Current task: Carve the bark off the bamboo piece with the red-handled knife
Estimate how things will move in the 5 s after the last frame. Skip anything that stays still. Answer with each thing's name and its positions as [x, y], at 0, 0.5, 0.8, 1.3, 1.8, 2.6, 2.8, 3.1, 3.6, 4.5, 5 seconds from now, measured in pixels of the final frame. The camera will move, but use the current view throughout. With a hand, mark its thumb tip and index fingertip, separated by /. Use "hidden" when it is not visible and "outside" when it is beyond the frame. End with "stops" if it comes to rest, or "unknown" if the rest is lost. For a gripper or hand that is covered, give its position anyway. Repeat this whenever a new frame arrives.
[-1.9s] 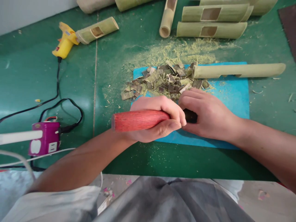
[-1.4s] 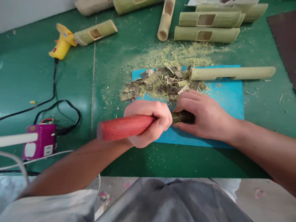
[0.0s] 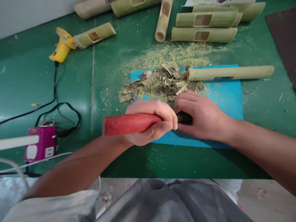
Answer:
red-handled carving knife: [140, 123] [137, 125] [123, 121] [132, 121] [127, 118] [124, 117] [120, 117] [124, 117] [124, 118] [127, 120] [126, 120]
dark bark-covered bamboo piece: [180, 118] [178, 117] [174, 118] stops
left hand: [180, 131]/[171, 130] [178, 122]/[166, 132] [167, 120]/[156, 135] [171, 122]/[162, 129] [167, 119]/[159, 129] [163, 116]/[159, 127] [161, 115]/[156, 126] [164, 116]/[159, 127] [164, 117]/[158, 127] [166, 119]/[159, 129] [165, 119]/[159, 129]

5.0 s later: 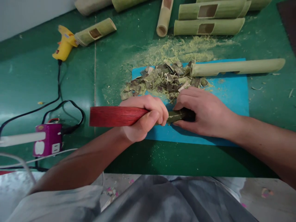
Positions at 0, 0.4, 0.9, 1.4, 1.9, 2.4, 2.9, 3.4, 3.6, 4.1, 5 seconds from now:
red-handled carving knife: [127, 117] [130, 120] [128, 120] [125, 118] [135, 115] [138, 117] [130, 119] [133, 117] [125, 116] [135, 99] [226, 89]
left hand: [167, 115]/[161, 126] [168, 118]/[163, 126] [165, 118]/[162, 127] [171, 117]/[159, 128] [173, 116]/[167, 123] [175, 117]/[168, 126] [170, 118]/[162, 127] [173, 116]/[161, 126] [170, 114]/[158, 126] [167, 103]/[178, 71] [164, 123]/[161, 112]
right hand: [176, 120]/[179, 116] [175, 121]/[179, 116] [175, 120]/[179, 116] [175, 120]/[179, 115] [175, 119]/[180, 116] [176, 120]/[179, 116] [175, 120]/[180, 116] [175, 121]/[179, 116] [175, 120]/[179, 116] [178, 122]/[176, 93] [195, 93]/[203, 86]

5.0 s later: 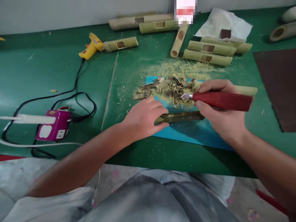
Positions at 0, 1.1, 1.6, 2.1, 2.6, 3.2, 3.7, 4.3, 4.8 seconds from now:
red-handled carving knife: [216, 100] [205, 111] [206, 113] [204, 113] [211, 115] [206, 115] [212, 115] [207, 117] [210, 116]
left hand: [167, 123]/[166, 114] [165, 116]/[168, 109] [165, 117]/[168, 110] stops
right hand: [196, 100]/[202, 96] [179, 111]/[181, 111] [179, 112]/[179, 113] [179, 112]/[179, 113] [183, 114]/[182, 115] [179, 114]/[179, 115] [184, 113]/[184, 114] [179, 115]/[179, 117] [183, 113]/[185, 117]

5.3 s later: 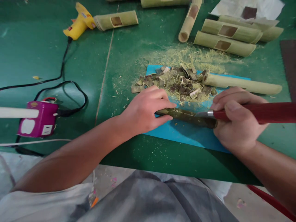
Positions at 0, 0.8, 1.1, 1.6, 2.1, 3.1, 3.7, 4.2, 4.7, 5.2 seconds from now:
red-handled carving knife: [250, 113] [229, 118] [230, 118] [229, 120] [236, 121] [237, 122] [230, 122] [230, 120] [229, 119] [242, 118]
right hand: [225, 103]/[217, 115] [194, 110]/[193, 116] [193, 113]/[193, 116] [191, 111]/[192, 117] [200, 112]/[198, 115] [203, 112]/[198, 115] [191, 113]/[191, 118] unknown

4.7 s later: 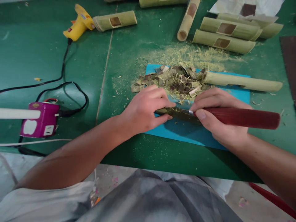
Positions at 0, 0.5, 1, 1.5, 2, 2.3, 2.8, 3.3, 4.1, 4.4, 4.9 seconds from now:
red-handled carving knife: [229, 117] [242, 115] [261, 127] [222, 134] [178, 92] [171, 102] [158, 118] [164, 123] [165, 121] [154, 115] [165, 117]
dark bark-covered bamboo piece: [181, 115] [182, 115] [186, 116] [189, 117] [194, 119] [183, 112] [186, 114] [189, 114] [191, 114] [187, 115] [192, 114]
left hand: [170, 115]/[174, 106] [171, 116]/[174, 106] [173, 118]/[175, 106] [192, 125]/[211, 122] [179, 97]/[180, 83] unknown
right hand: [193, 110]/[192, 115] [204, 107]/[207, 117] [211, 117]/[224, 110] [193, 123]/[227, 84] [183, 147]/[206, 90] [188, 119]/[190, 110] [190, 117]/[188, 111] [190, 118]/[189, 112] [187, 118]/[186, 114] stops

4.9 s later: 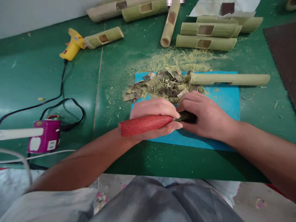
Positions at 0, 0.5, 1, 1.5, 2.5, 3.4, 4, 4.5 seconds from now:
red-handled carving knife: [151, 123] [150, 128] [151, 125] [150, 125] [137, 124] [142, 132] [151, 131] [137, 126]
dark bark-covered bamboo piece: [182, 117] [180, 117] [182, 117] [182, 116] [175, 118] [176, 118] [179, 117] [174, 118]
left hand: [182, 126]/[179, 121] [176, 120]/[173, 127] [183, 125]/[179, 122] [182, 123]/[178, 122] [171, 116]/[169, 123] [170, 120]/[169, 126] [177, 122]/[174, 129] [173, 119]/[168, 125]

